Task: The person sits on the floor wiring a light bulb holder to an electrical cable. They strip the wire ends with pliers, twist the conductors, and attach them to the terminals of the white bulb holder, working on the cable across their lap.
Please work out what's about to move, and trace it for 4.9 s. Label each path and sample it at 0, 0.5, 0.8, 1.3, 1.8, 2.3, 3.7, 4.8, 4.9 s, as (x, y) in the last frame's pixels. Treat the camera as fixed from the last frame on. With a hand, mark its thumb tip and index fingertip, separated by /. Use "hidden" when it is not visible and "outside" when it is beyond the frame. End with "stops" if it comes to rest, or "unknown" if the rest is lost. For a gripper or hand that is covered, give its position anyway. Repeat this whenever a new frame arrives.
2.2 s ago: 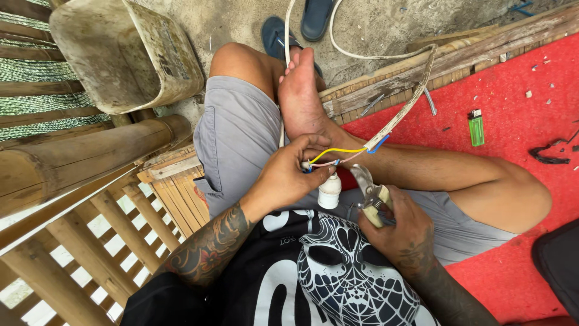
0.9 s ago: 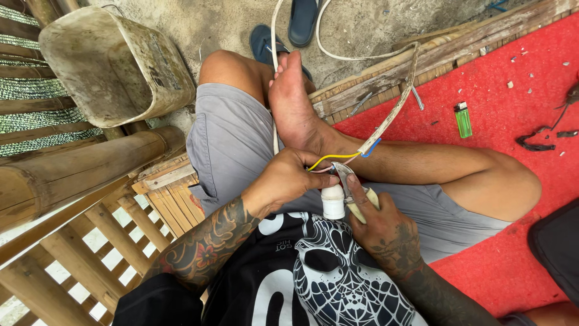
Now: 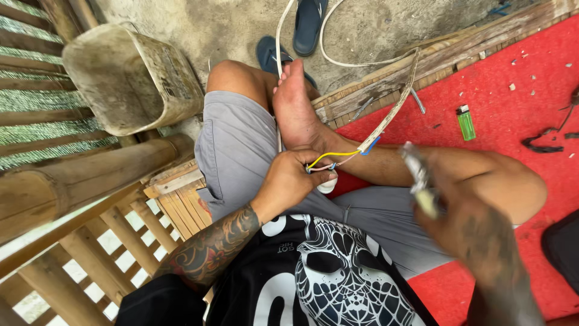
metal cutting pliers with cream handles: (422, 188) (416, 97) (413, 101) (413, 101) (413, 101) (413, 101) (386, 107) (466, 117) (452, 137)
white bulb holder: (327, 184) (341, 176) (340, 171) (329, 164) (329, 163) (330, 163) (304, 150) (325, 163) (322, 165)
white cable with colored wires: (380, 129) (398, 127) (392, 129) (379, 127) (377, 129) (380, 131) (357, 120) (381, 124) (377, 123)
left hand: (333, 176)/(329, 163) (342, 178)/(337, 167) (329, 173)/(337, 155) (319, 161)/(317, 147) (317, 164)/(313, 139) (322, 165)/(322, 147) (305, 171)/(298, 135) (315, 163)/(317, 150) (316, 163)/(320, 152)
right hand: (411, 199)/(425, 159) (399, 123)/(451, 81) (334, 181)/(328, 163) (319, 171)/(332, 153) (321, 170)/(328, 154) (324, 171)/(327, 155) (368, 115)/(376, 76) (462, 126)/(484, 114) (451, 142)/(466, 126)

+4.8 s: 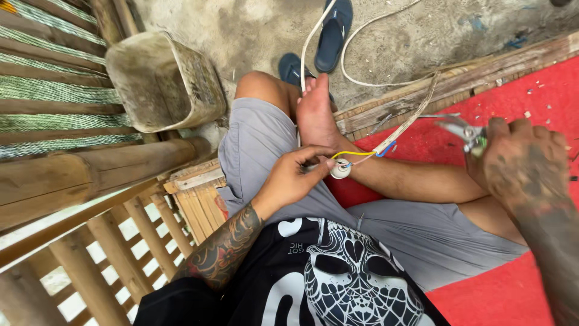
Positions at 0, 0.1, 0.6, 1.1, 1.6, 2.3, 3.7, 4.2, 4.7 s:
metal cutting pliers with cream handles: (477, 139) (462, 155) (389, 156) (390, 162) (392, 162) (389, 163) stops
white bulb holder: (340, 168) (337, 170) (319, 178) (318, 183) stops
white cable with colored wires: (395, 135) (392, 134) (383, 118) (378, 128) (376, 133) (379, 132) (385, 130) (376, 137) (383, 127)
left hand: (330, 167)/(333, 156) (331, 166)/(336, 157) (318, 168)/(322, 166) (318, 169)/(321, 169) (316, 168)/(321, 171) stops
right hand: (472, 143)/(494, 134) (461, 155)/(476, 142) (376, 150)/(381, 135) (375, 162)/(381, 149) (377, 178)/(385, 157) (377, 169)/(382, 155) (380, 164)/(384, 151) (375, 177)/(386, 163) (376, 164)/(376, 147)

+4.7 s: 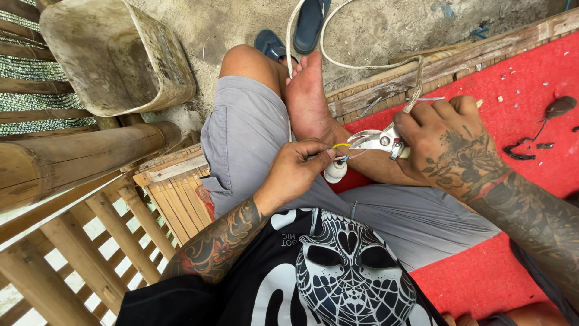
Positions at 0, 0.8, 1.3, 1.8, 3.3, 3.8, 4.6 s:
metal cutting pliers with cream handles: (396, 144) (384, 160) (405, 137) (393, 145) (398, 141) (402, 147) (400, 161)
white bulb holder: (336, 170) (335, 177) (342, 174) (348, 170) (361, 160) (347, 158) (341, 155)
white cable with colored wires: (410, 105) (399, 127) (416, 102) (423, 113) (429, 112) (421, 115) (403, 119)
left hand: (333, 155)/(336, 156) (333, 159)/(334, 159) (348, 151)/(347, 143) (336, 131)/(340, 134) (362, 148)/(366, 135) (331, 140)/(329, 140) (343, 167)/(343, 161)
right hand: (403, 144)/(405, 127) (387, 169)/(399, 154) (392, 150)/(388, 124) (379, 150)/(386, 134) (386, 151)/(391, 130) (388, 157)/(390, 137) (411, 166)/(403, 151)

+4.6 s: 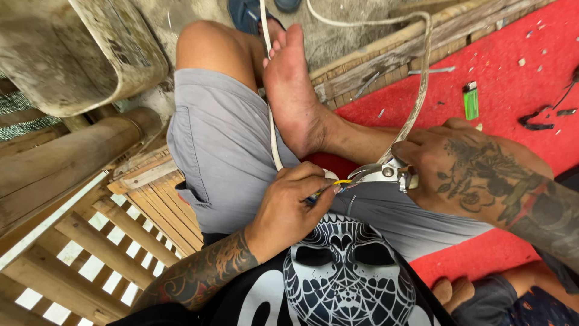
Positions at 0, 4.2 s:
metal cutting pliers with cream handles: (401, 174) (394, 146)
white bulb holder: (330, 177) (321, 164)
white cable with colored wires: (404, 132) (386, 118)
right hand: (413, 182)/(404, 162) (258, 34)/(260, 0)

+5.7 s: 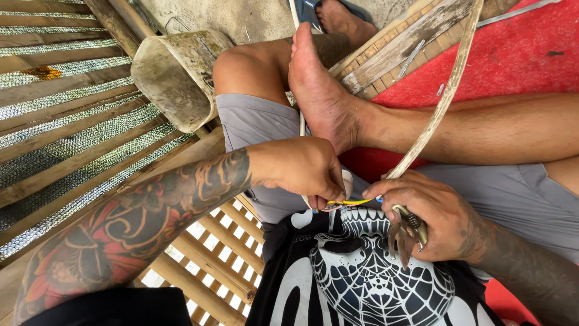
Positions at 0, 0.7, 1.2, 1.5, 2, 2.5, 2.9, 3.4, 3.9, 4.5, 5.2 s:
metal cutting pliers with cream handles: (407, 226) (395, 233) (396, 208) (351, 178) (325, 177) (350, 204) (355, 184) (377, 208) (347, 213) (355, 221) (355, 214)
white bulb holder: (346, 182) (342, 179) (328, 179) (299, 192) (283, 204) (295, 192) (300, 192) (303, 207) (285, 214) (283, 225) (287, 222)
white cable with colored wires: (411, 157) (403, 153) (393, 143) (349, 137) (330, 151) (321, 159) (340, 152) (330, 150) (296, 162) (294, 180) (296, 175)
left hand: (339, 198)/(337, 201) (339, 199)/(331, 200) (313, 177)/(318, 173) (292, 186)/(295, 176) (259, 196)/(269, 187) (253, 180)/(253, 175) (281, 187)/(283, 175) (281, 167)/(290, 171) (268, 173)/(274, 181) (276, 195)/(276, 203) (277, 188)/(281, 199)
right hand: (397, 236)/(393, 212) (382, 236)/(377, 212) (376, 202)/(369, 190) (336, 184)/(334, 171) (313, 193)/(303, 175) (340, 207)/(338, 186) (348, 195)/(354, 181) (345, 216)/(372, 224) (324, 213)/(348, 230) (330, 214)/(349, 235) (334, 207)/(346, 220)

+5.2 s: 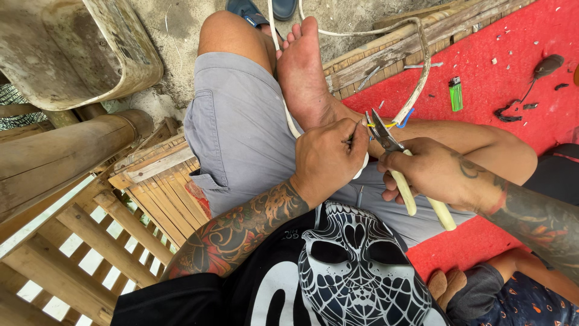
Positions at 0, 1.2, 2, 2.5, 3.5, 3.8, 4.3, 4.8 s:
metal cutting pliers with cream handles: (404, 161) (430, 145) (445, 138) (448, 96) (443, 96) (452, 96) (445, 96) (469, 101)
white bulb holder: (363, 163) hidden (371, 151) (376, 132) (378, 136) (376, 132) (372, 132) (383, 126)
white cable with colored wires: (412, 101) (435, 75) (432, 89) (442, 62) (446, 64) (444, 62) (441, 62) (444, 75)
left hand: (365, 123)/(354, 141) (376, 166)/(368, 164) (375, 106)/(362, 123) (384, 74)/(376, 92) (388, 80)/(376, 99) (386, 76)/(374, 95) (382, 76)/(373, 95) (387, 98)/(382, 98)
right hand: (384, 157)/(382, 175) (394, 155)/(436, 170) (457, 138)/(469, 105) (479, 93)/(477, 63) (454, 109)/(467, 79) (470, 103)/(479, 67) (451, 107)/(470, 74) (442, 107)/(446, 98)

